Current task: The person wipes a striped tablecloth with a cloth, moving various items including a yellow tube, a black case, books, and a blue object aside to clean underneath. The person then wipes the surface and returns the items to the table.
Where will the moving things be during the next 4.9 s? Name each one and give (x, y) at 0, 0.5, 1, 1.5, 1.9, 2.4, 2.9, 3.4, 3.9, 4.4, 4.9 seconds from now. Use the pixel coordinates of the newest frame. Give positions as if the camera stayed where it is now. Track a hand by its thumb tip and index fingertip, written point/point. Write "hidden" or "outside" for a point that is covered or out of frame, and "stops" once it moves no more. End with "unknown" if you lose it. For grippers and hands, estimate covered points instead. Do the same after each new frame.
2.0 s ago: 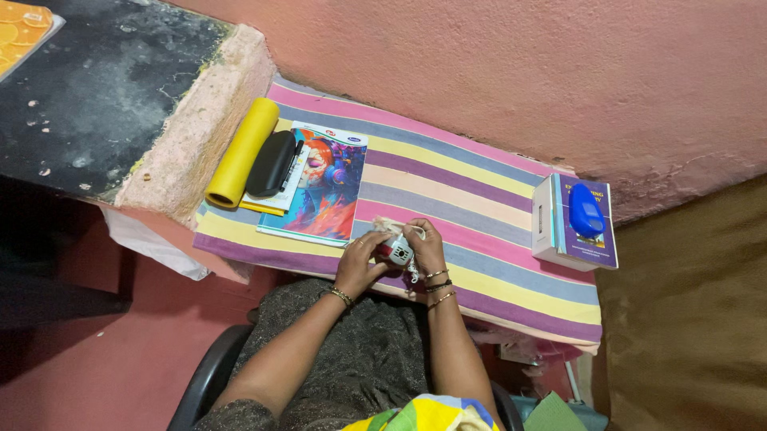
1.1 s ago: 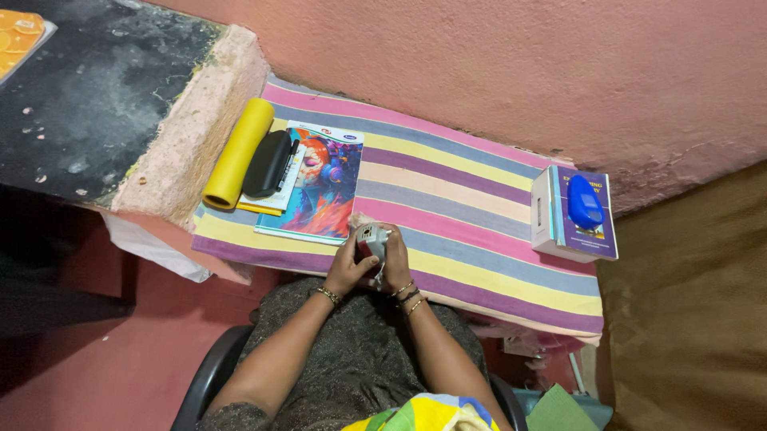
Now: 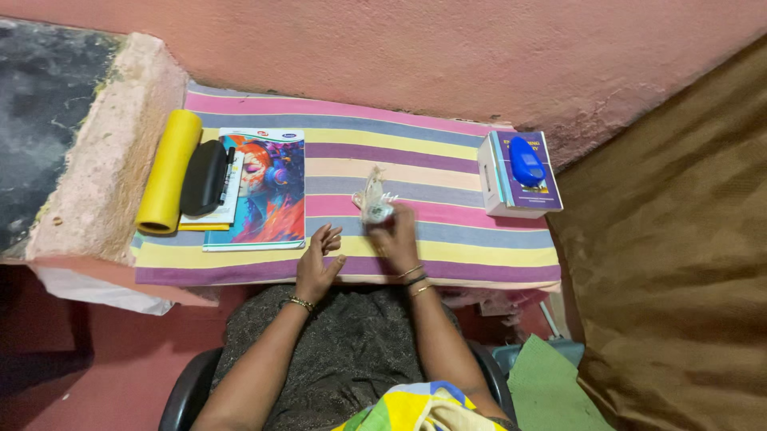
small silver and red device: (379, 217) (502, 231) stops
off-white wiping cloth: (373, 194) (373, 194) (373, 194) (373, 194) (373, 194) (339, 214) (344, 211) (352, 213) (312, 209) (359, 154) (333, 210)
yellow tube: (169, 171) (169, 171) (169, 171) (169, 171) (169, 171) (169, 171) (178, 167) (274, 145) (362, 202) (359, 210) (356, 212)
left hand: (346, 255)/(327, 224) (347, 257)/(339, 233) (347, 258)/(338, 235) (347, 258)/(339, 234) (346, 259)/(339, 235) (224, 209)/(204, 189) (189, 216)/(165, 195) (253, 196)/(245, 193) (345, 247)/(335, 236) (358, 251)/(334, 223) (357, 241)/(337, 221)
right hand: (374, 231)/(387, 205) (494, 237)/(519, 218) (488, 233)/(522, 225) (491, 230)/(521, 223) (489, 231)/(525, 236) (389, 219)/(397, 198) (393, 220)/(397, 201) (398, 215)/(400, 213) (334, 233)/(327, 225) (383, 158)/(387, 143) (360, 207)/(380, 186)

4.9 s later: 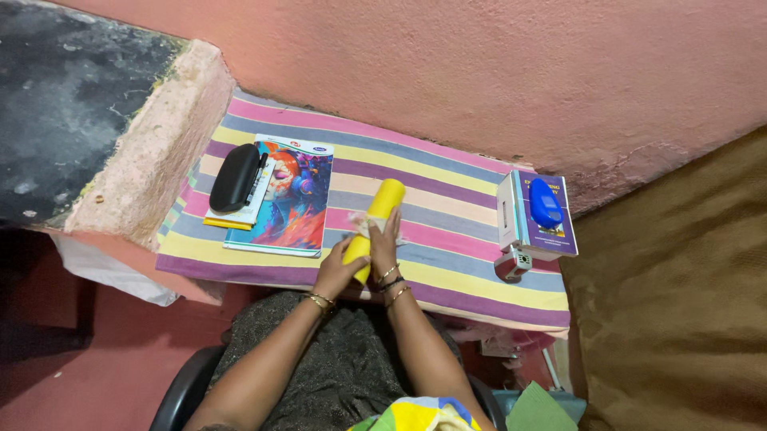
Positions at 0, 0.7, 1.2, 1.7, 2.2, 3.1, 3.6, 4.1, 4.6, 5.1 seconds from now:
off-white wiping cloth: (368, 224) (416, 218) (360, 292) (369, 265) (367, 223) (364, 233) stops
yellow tube: (373, 229) (382, 243) (379, 186) (474, 203) (473, 201) (491, 185) stops
black glasses case: (234, 177) (234, 177) (234, 177) (234, 177) (234, 177) (234, 177) (234, 177) (234, 177) (243, 175) (297, 200)
left hand: (368, 258)/(351, 236) (345, 274)/(376, 277) (359, 234)/(371, 222) (371, 295)/(374, 274) (372, 248)/(372, 231) (368, 256)/(363, 236) (368, 256)/(364, 236) (366, 254)/(362, 235) (257, 194)/(217, 174) (297, 223)/(267, 209)
right hand: (374, 225)/(396, 206) (420, 206)/(426, 194) (373, 237)/(398, 211) (458, 229)/(491, 225) (452, 243)/(486, 233) (476, 226)/(501, 219) (470, 226)/(481, 221) (463, 228)/(467, 220) (451, 222)/(452, 217) (402, 240)/(407, 230)

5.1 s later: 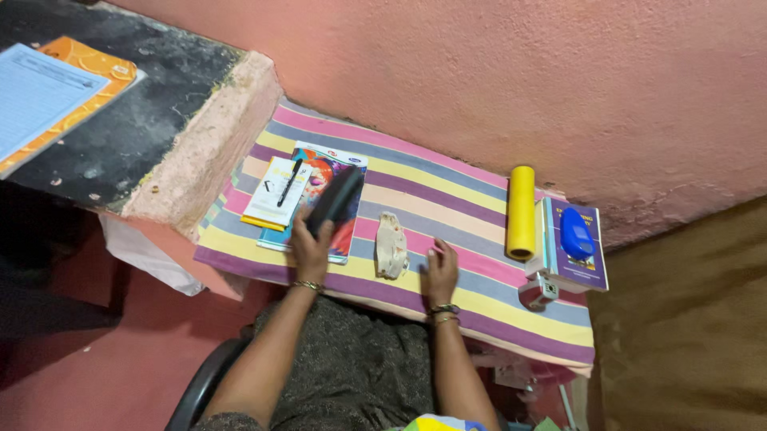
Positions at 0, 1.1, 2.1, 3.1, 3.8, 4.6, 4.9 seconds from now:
off-white wiping cloth: (391, 245) (370, 256) (410, 232) (389, 239) (398, 257) stops
black glasses case: (334, 201) (364, 267) (344, 271) (356, 281) (359, 282) (380, 253) (419, 259)
left hand: (331, 223)/(304, 207) (363, 281)/(341, 247) (357, 276)/(331, 246) (351, 265)/(339, 249) (357, 279)/(355, 259) (346, 274)/(339, 252) (372, 293)/(377, 276)
right hand: (429, 251)/(433, 242) (371, 280)/(375, 265) (420, 242)/(424, 241) (392, 245)/(387, 249) (357, 264)/(361, 253) (421, 247)/(438, 229) (374, 264)/(412, 229)

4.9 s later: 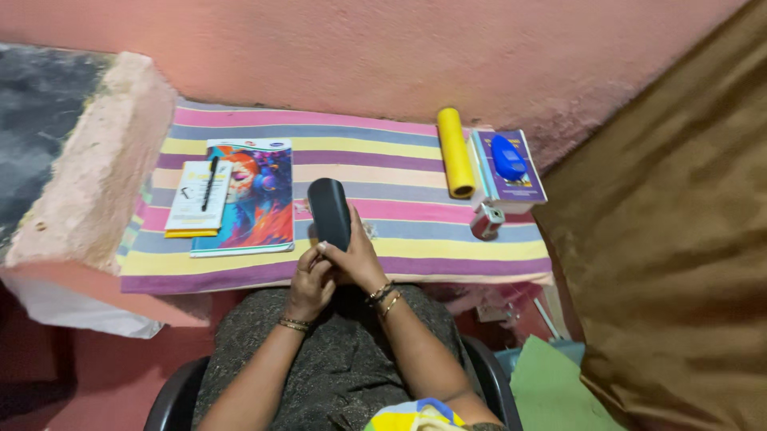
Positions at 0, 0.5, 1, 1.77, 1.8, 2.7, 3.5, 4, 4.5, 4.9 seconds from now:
off-white wiping cloth: (366, 230) (366, 230) (366, 230) (366, 230) (366, 230) (366, 230) (366, 230) (333, 221) (300, 246) (340, 233)
black glasses case: (330, 215) (446, 227) (455, 220) stops
black pen: (210, 183) (210, 183) (210, 183) (210, 183) (210, 183) (210, 183) (205, 185) (305, 223) (318, 226) (319, 240)
left hand: (332, 275)/(330, 257) (339, 274)/(335, 256) (337, 274)/(332, 257) (188, 199)/(180, 200) (149, 192)/(143, 194) (10, 226)/outside (206, 203)/(192, 204) (301, 240)/(291, 240) (298, 243)/(294, 236) (308, 245)/(301, 244)
right hand: (320, 245)/(348, 199) (442, 236)/(465, 221) (444, 237)/(454, 218) (388, 253)/(390, 236) (389, 251)/(391, 235) (374, 244)/(373, 231) (368, 245)/(369, 236) (351, 232)/(355, 211) (306, 249)/(310, 242) (348, 214)/(349, 217)

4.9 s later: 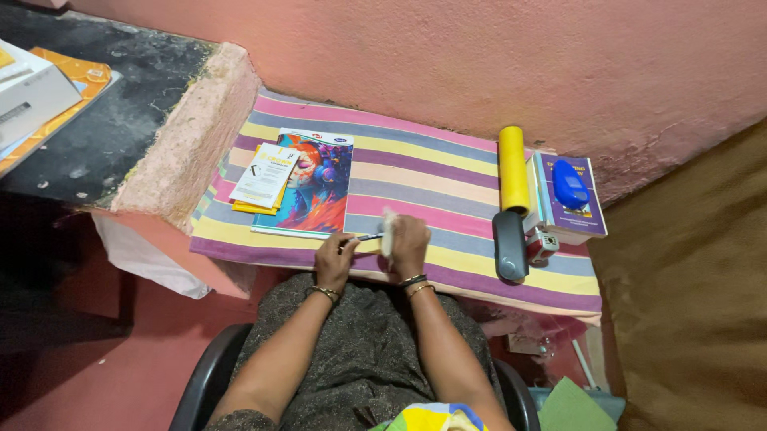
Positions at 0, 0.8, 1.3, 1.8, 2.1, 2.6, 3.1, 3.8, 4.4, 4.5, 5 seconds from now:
off-white wiping cloth: (388, 235) (427, 226) (427, 226) (427, 226) (427, 226) (421, 227) (418, 218) (393, 242) (372, 204) (381, 206) (426, 218)
black pen: (369, 237) (447, 207) (565, 267) (572, 258) hidden hidden hidden hidden hidden hidden hidden
white printed packet: (265, 175) (265, 175) (265, 175) (265, 175) (265, 175) (268, 172) (268, 159) (373, 220) (373, 215) (367, 219) (368, 219)
left hand: (356, 241)/(349, 238) (343, 232)/(335, 221) (344, 231)/(338, 222) (345, 235)/(339, 225) (339, 234)/(335, 225) (282, 191)/(247, 167) (286, 183)/(244, 167) (373, 256)/(343, 217) (366, 255)/(348, 226) (367, 253)/(351, 230) (368, 252)/(348, 235)
right hand: (399, 218)/(399, 220) (464, 226)/(464, 221) (553, 279)/(556, 276) (574, 245)/(559, 246) (590, 265)/(581, 255) (430, 221)/(437, 208) (390, 235)/(399, 219) (404, 228)/(399, 220) (352, 232)/(362, 205) (361, 227)/(376, 199) (420, 229)/(437, 211)

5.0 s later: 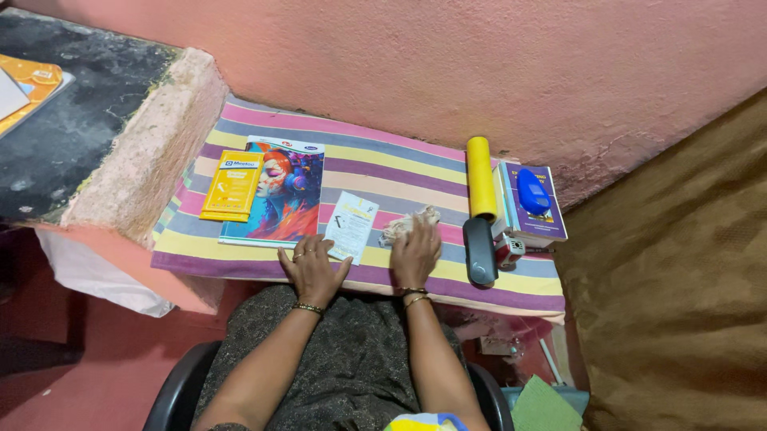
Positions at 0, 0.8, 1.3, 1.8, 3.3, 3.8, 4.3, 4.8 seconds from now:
off-white wiping cloth: (407, 225) (417, 223) (417, 223) (417, 223) (336, 265) (425, 239) stops
white printed packet: (350, 227) (361, 211) (373, 212) (368, 221) (364, 194) stops
yellow printed packet: (234, 184) (234, 184) (231, 183) (241, 190) (359, 244) (344, 242) (379, 205) (378, 203)
left hand: (350, 260)/(329, 244) (342, 257)/(321, 240) (260, 212)/(229, 192) (237, 213)/(213, 195) (323, 273)/(315, 240) (318, 262)/(306, 239) (362, 221)/(350, 198) (255, 215)/(214, 193)
right hand: (401, 236)/(416, 217) (372, 242)/(374, 235) (391, 235)/(397, 224) (388, 239)/(393, 224) (332, 265)/(343, 233) (431, 243)/(431, 224) stops

